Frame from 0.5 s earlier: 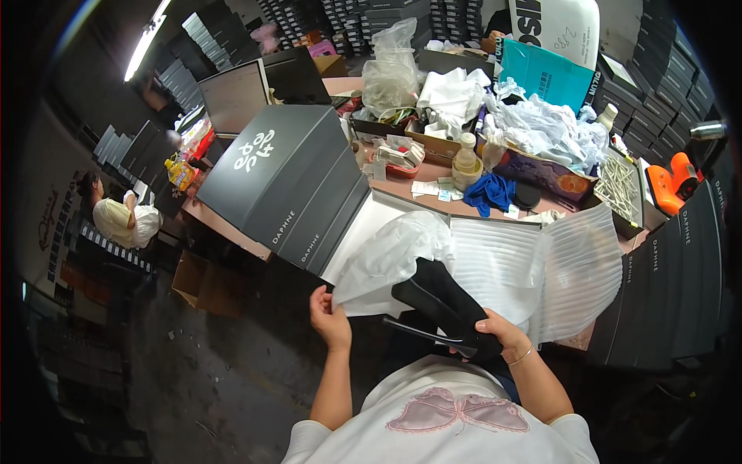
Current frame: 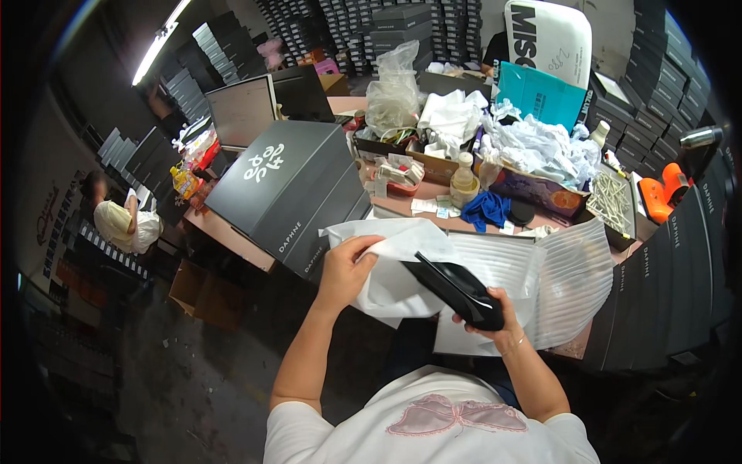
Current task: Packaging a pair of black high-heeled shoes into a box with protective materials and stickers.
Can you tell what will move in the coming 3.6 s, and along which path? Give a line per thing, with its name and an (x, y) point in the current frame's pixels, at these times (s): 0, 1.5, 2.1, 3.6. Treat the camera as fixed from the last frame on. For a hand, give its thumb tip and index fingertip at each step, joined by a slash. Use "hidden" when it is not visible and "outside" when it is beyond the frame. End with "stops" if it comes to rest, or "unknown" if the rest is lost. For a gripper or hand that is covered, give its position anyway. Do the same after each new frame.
white fabric dust bag: (392, 262) (390, 280) (501, 269) (485, 282)
left hand: (374, 254)/(382, 239) (378, 297)/(382, 283) (473, 261)/(460, 241) (484, 342)/(486, 323)
right hand: (492, 287)/(460, 290) (418, 342)/(411, 316) (505, 336)/(533, 309) (492, 288)/(499, 271)

